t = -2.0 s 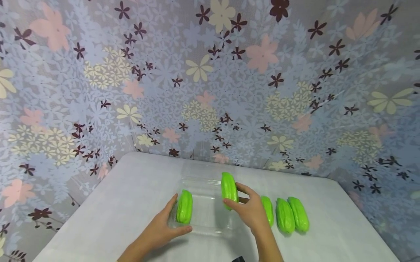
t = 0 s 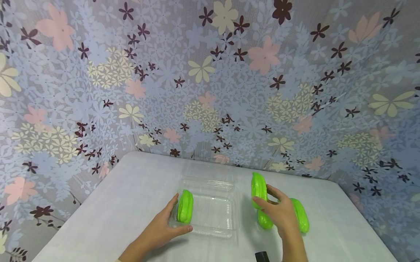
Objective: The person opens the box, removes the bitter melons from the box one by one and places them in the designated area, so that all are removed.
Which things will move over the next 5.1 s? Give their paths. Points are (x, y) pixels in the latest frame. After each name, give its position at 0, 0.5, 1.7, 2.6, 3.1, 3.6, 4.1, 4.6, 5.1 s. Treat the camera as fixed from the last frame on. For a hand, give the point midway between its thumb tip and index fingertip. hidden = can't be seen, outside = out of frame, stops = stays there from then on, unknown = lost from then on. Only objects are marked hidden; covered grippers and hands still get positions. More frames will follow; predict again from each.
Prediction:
green bitter melon: (259, 190) (266, 192) (287, 198) (310, 206) (325, 217) (320, 222) (315, 223) (310, 223) (310, 223)
right hand: (264, 189) (271, 190) (295, 195) (317, 205) (331, 216) (326, 223) (326, 215) (318, 200) (290, 185)

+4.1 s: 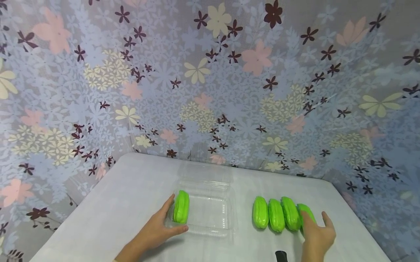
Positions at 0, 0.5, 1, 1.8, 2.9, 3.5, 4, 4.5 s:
right hand: (319, 212) (311, 197) (284, 184) (244, 182) (212, 190) (204, 196) (196, 201) (192, 201)

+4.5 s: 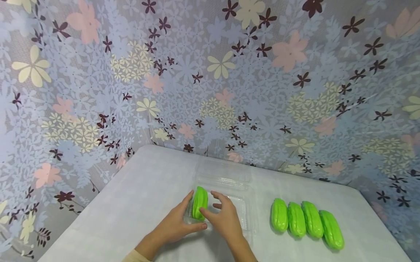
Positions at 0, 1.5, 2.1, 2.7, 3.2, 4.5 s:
green bitter melon: (200, 203) (200, 202) (204, 201) (213, 195) (232, 190) hidden
right hand: (210, 199) (205, 204) (210, 201) (221, 194) (241, 190) unknown

